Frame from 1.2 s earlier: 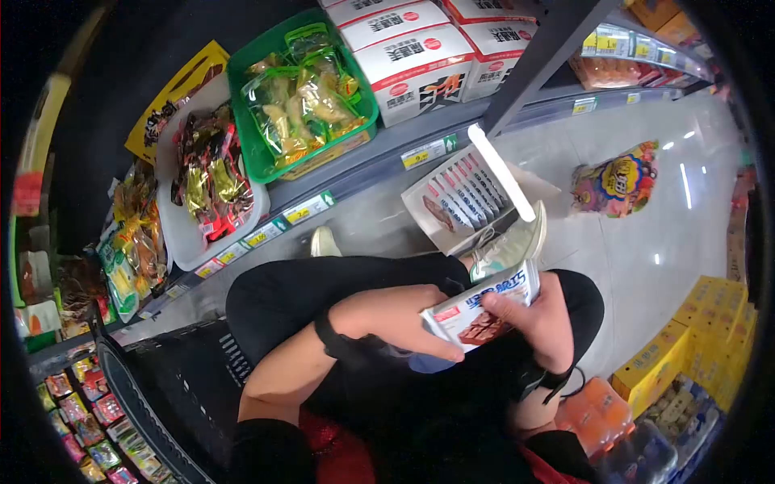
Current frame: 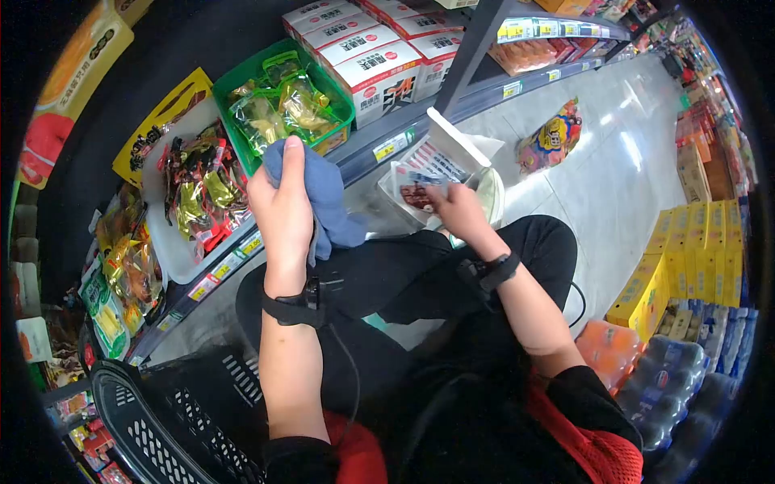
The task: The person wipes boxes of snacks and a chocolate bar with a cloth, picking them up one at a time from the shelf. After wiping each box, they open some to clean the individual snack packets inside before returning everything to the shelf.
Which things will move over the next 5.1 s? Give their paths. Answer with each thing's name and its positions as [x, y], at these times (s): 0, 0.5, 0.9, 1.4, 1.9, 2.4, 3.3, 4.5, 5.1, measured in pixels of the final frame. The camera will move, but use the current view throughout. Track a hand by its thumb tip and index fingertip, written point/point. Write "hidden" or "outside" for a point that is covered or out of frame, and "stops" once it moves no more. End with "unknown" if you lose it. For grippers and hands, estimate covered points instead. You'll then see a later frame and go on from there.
blue cleaning cloth: [322, 194] [351, 191] [365, 192] [376, 200] [388, 201] [382, 128] [454, 180] [416, 267] [397, 161]
white chocolate snack packet: [424, 194] [401, 179] [401, 185] [399, 191] hidden hidden hidden hidden hidden
white chocolate snack packet: hidden hidden hidden hidden hidden [407, 172] [451, 205] [409, 204] [406, 215]
left hand: [292, 141]/[309, 157] [344, 148]/[347, 173] [363, 155]/[356, 173] [379, 159]/[368, 176] [392, 166]/[381, 178] [379, 175]/[374, 139] [438, 206]/[436, 194] [380, 180]/[425, 163] [385, 190]/[384, 177]
right hand: [428, 191]/[438, 199] [408, 198]/[412, 177] [406, 203]/[409, 180] [406, 207]/[412, 203] [422, 199]/[421, 197] [414, 187]/[418, 180] [449, 190]/[432, 164] [428, 191]/[444, 166] [419, 201]/[400, 179]

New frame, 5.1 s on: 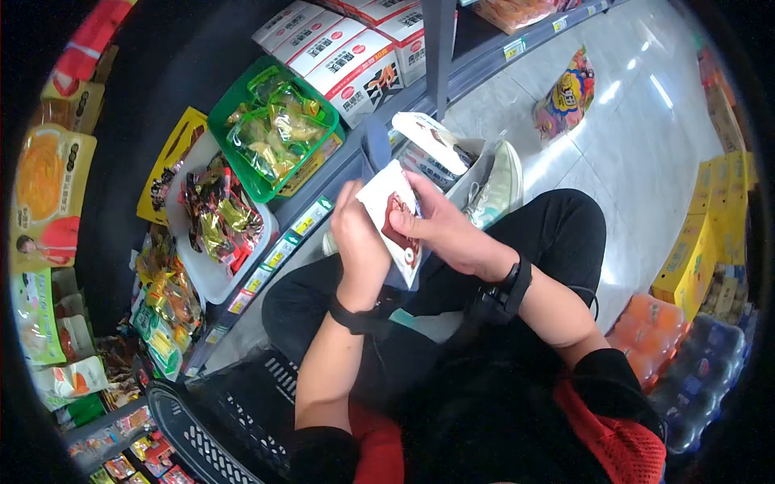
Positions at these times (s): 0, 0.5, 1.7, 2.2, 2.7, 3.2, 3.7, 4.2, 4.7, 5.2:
blue cleaning cloth: [380, 163] [314, 192] [351, 193] [351, 191] [344, 192] [351, 194] [349, 192] [302, 180] [385, 173] [382, 202]
white chocolate snack packet: [395, 220] [419, 159] [401, 169] hidden hidden hidden hidden hidden hidden hidden
white chocolate snack packet: hidden hidden hidden hidden hidden hidden hidden [405, 168] [393, 177] [419, 144]
left hand: [372, 196]/[370, 183] [295, 171]/[301, 170] [343, 174]/[339, 173] [344, 174]/[342, 175] [342, 177]/[337, 173] [350, 178]/[345, 172] [332, 172]/[340, 181] [282, 183]/[306, 154] [384, 188]/[365, 146] [369, 183]/[369, 168]
right hand: [394, 211]/[385, 182] [433, 160]/[428, 134] [419, 174]/[416, 158] [416, 195]/[414, 185] [436, 171]/[432, 161] [428, 177]/[433, 167] [424, 172]/[432, 164] [427, 163]/[417, 170] [411, 178]/[412, 156] [428, 159]/[431, 141]

